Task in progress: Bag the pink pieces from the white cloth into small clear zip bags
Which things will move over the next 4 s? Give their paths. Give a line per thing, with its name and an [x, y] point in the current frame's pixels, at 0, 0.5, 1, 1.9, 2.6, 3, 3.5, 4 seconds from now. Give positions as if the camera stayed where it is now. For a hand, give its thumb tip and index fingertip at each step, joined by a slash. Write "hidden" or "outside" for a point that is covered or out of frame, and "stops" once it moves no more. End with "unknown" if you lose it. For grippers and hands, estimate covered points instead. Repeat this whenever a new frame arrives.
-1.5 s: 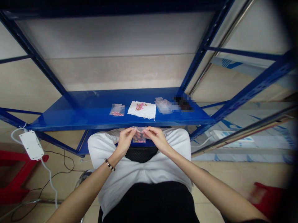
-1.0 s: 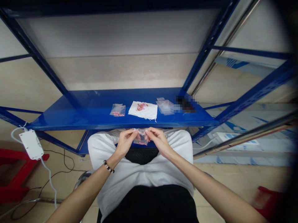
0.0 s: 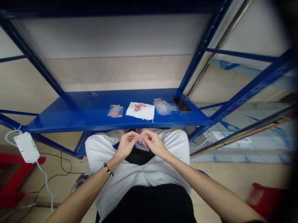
small clear zip bag: [141, 142] [142, 142] [142, 146] [165, 107] [165, 106] [165, 106] [160, 106] [163, 105]
left hand: [140, 136]/[141, 138] [139, 134]/[141, 139] [140, 136]/[140, 138] [132, 130]/[135, 133] [136, 133]/[128, 141] [140, 136]/[130, 142] [138, 133]/[135, 142] [139, 134]/[136, 144]
right hand: [141, 135]/[142, 140] [142, 135]/[143, 140] [143, 135]/[144, 140] [168, 101]/[169, 107] [170, 97]/[169, 92] [149, 109]/[144, 105] [161, 103]/[162, 95] [166, 104]/[167, 97]

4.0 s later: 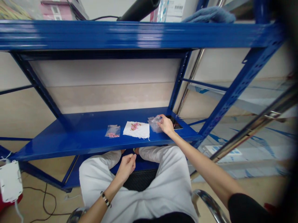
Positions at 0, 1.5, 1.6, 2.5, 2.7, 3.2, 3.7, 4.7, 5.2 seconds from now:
small clear zip bag: [156, 124] [112, 132] stops
small clear zip bag: hidden [155, 125] [156, 125] [138, 159] [131, 172] [134, 168] [135, 173] [132, 164] [131, 161]
left hand: [137, 154]/[134, 165] [139, 157]/[135, 165] [139, 156]/[135, 165] [127, 148]/[131, 158] [135, 156]/[144, 161] [138, 175]/[143, 167] [136, 183]/[143, 170] [137, 167]/[135, 165] [140, 161]/[136, 158]
right hand: [158, 123]/[159, 116] [163, 124]/[157, 118] [165, 125]/[157, 120] [145, 150]/[145, 152] [139, 163]/[139, 165] [138, 165]/[136, 166] [136, 175]/[135, 179] [141, 162]/[135, 160] [143, 125]/[140, 125]

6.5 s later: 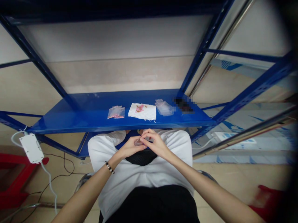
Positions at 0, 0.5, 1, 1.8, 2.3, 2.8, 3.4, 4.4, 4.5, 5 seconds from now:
small clear zip bag: [138, 142] [137, 146] [139, 135] [135, 135] [136, 136] [139, 140] stops
left hand: [147, 147]/[146, 143] [144, 139]/[145, 141] [146, 130]/[146, 130] [144, 131]/[143, 131] [145, 136]/[143, 136] [149, 144]/[146, 142] [145, 137]/[145, 138] [143, 136]/[142, 134] stops
right hand: [141, 139]/[140, 140] [147, 131]/[142, 131] [148, 109]/[146, 109] [147, 109]/[146, 110] [145, 132]/[144, 133] [142, 138]/[142, 138] [149, 123]/[146, 121] [145, 105]/[144, 105] [145, 105]/[144, 105] [148, 101]/[146, 102]

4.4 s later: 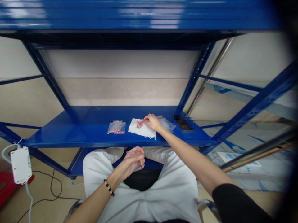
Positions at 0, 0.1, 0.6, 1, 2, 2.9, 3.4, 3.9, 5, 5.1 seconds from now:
left hand: [143, 156]/[143, 154] [144, 157]/[143, 154] [144, 158]/[144, 154] [146, 160]/[145, 160] [145, 156]/[146, 158] [142, 150]/[143, 154] [142, 150]/[143, 154] [143, 154]/[143, 156] [148, 168]/[147, 163] [148, 168]/[147, 164]
right hand: [145, 121]/[144, 121] [145, 121]/[144, 121] [148, 118]/[146, 119] [139, 150]/[139, 149] [150, 139]/[147, 139] [144, 121]/[143, 122] [146, 120]/[146, 120] [144, 154]/[144, 154] [143, 159]/[141, 159] [142, 159]/[141, 159]

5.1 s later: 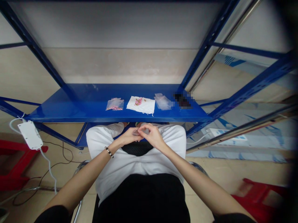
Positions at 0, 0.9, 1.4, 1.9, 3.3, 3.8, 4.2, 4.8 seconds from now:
small clear zip bag: [136, 133] [136, 135] [134, 133] [134, 132] [131, 130] [130, 130] [135, 131] [137, 139]
left hand: [145, 137]/[144, 135] [140, 129]/[143, 131] [137, 127]/[142, 125] [138, 127]/[142, 125] [139, 123]/[137, 125] [138, 123]/[137, 124] [143, 131]/[143, 132] [145, 136]/[144, 138]
right hand: [140, 131]/[139, 131] [142, 126]/[139, 126] [144, 123]/[141, 121] [147, 117]/[143, 115] [143, 98]/[143, 98] [142, 97]/[143, 98] [139, 127]/[138, 126] [140, 128]/[139, 129]

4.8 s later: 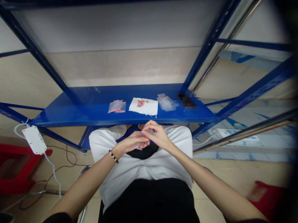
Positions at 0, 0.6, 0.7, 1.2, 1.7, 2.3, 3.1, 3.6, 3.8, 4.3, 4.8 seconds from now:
small clear zip bag: [141, 142] [140, 141] [140, 142] [145, 131] [147, 130] [146, 130] [137, 130] [137, 136] [138, 137] [141, 135] [142, 137]
white cloth: [143, 106] [143, 106] [143, 106] [143, 106] [143, 106] [143, 106] [143, 106] [145, 106] [146, 107] [146, 107] [150, 106]
left hand: [150, 139]/[148, 141] [148, 136]/[149, 139] [147, 135]/[149, 138] [151, 141]/[152, 138] [151, 144]/[153, 136] [152, 142]/[154, 135] [141, 125]/[144, 128] [143, 127]/[143, 127] [145, 129]/[145, 131] [150, 134]/[148, 134] [150, 135]/[148, 136]
right hand: [143, 131]/[142, 132] [144, 129]/[143, 132] [144, 129]/[143, 132] [149, 124]/[149, 126] [150, 122]/[150, 122] [150, 122]/[149, 123] [148, 99]/[148, 100] [152, 99]/[152, 99] [149, 107]/[148, 108] [154, 106]/[150, 105] [139, 112]/[135, 113]

